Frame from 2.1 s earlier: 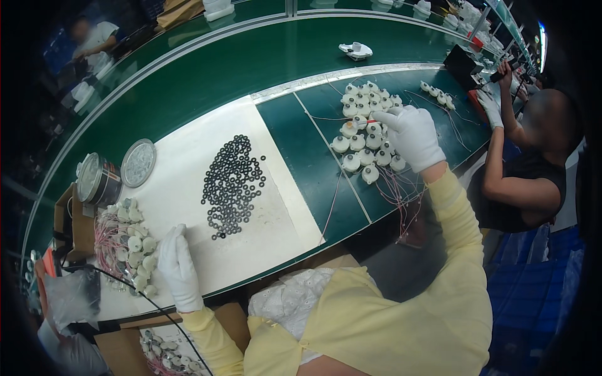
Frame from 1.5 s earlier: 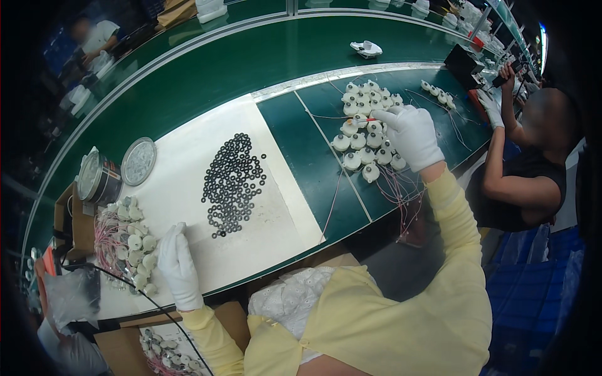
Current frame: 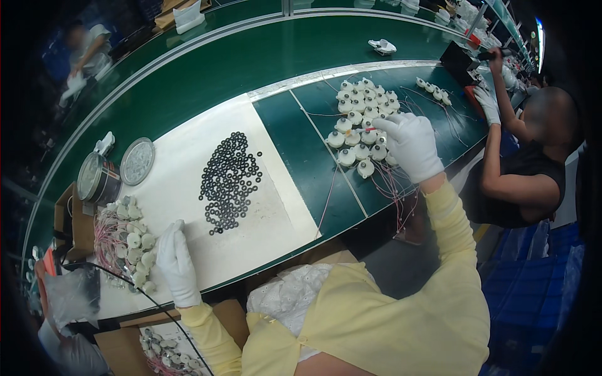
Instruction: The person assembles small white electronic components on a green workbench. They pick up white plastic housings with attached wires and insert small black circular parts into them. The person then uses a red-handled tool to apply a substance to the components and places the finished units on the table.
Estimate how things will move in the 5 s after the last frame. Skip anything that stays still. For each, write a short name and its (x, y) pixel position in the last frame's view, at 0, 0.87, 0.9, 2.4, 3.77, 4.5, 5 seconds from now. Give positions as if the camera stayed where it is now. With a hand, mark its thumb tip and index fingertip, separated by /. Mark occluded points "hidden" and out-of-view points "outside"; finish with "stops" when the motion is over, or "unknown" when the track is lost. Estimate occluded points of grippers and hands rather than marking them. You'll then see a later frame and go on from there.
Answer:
small red-handled brush: (368, 130) (354, 128) (354, 129) (352, 133) (357, 128) stops
right hand: (391, 131)/(378, 124) (375, 134)/(365, 124) (374, 135)/(365, 126) (369, 136)/(365, 134) (373, 130)/(365, 122) stops

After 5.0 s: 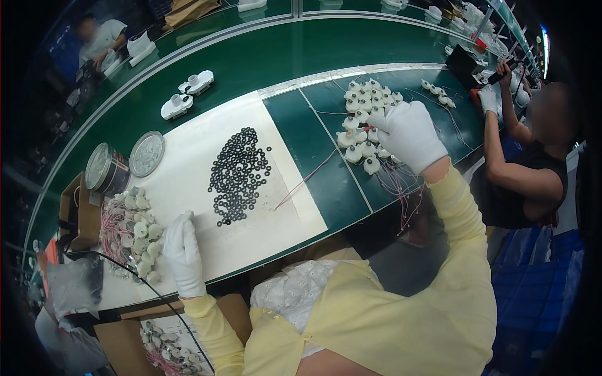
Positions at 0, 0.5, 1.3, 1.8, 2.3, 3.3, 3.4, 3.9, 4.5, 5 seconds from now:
small red-handled brush: (365, 129) (368, 132) (363, 127) (368, 130) (367, 126) (372, 128) (369, 127) (374, 127) (371, 141) (376, 139)
right hand: (378, 129)/(374, 123) (385, 130)/(380, 129) (378, 127)/(372, 121) (385, 128)/(379, 126) (387, 126)/(377, 121) (392, 129)/(378, 122) (389, 128)/(376, 120) (393, 128)/(381, 120) (390, 142)/(378, 135) (394, 140)/(381, 134)

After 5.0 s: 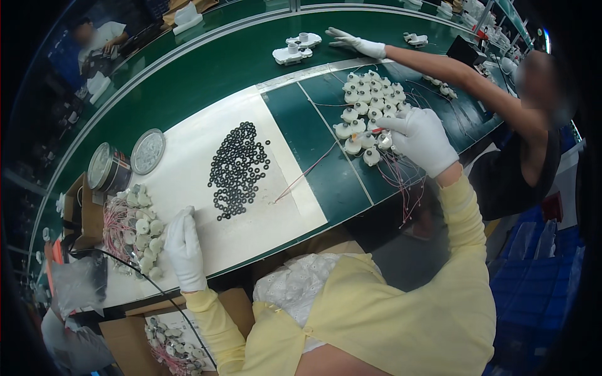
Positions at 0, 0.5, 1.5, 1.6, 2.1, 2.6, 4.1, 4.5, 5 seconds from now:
small red-handled brush: (375, 131) (384, 132) (378, 136) (379, 136) (381, 135) (387, 131) (389, 131) (401, 131) (389, 145)
right hand: (394, 131)/(380, 125) (404, 131)/(391, 126) (400, 134)/(385, 131) (402, 134)/(387, 130) (401, 131)/(387, 127) (407, 131)/(394, 125) (408, 131)/(396, 125) (421, 131)/(408, 125) (410, 143)/(396, 137)

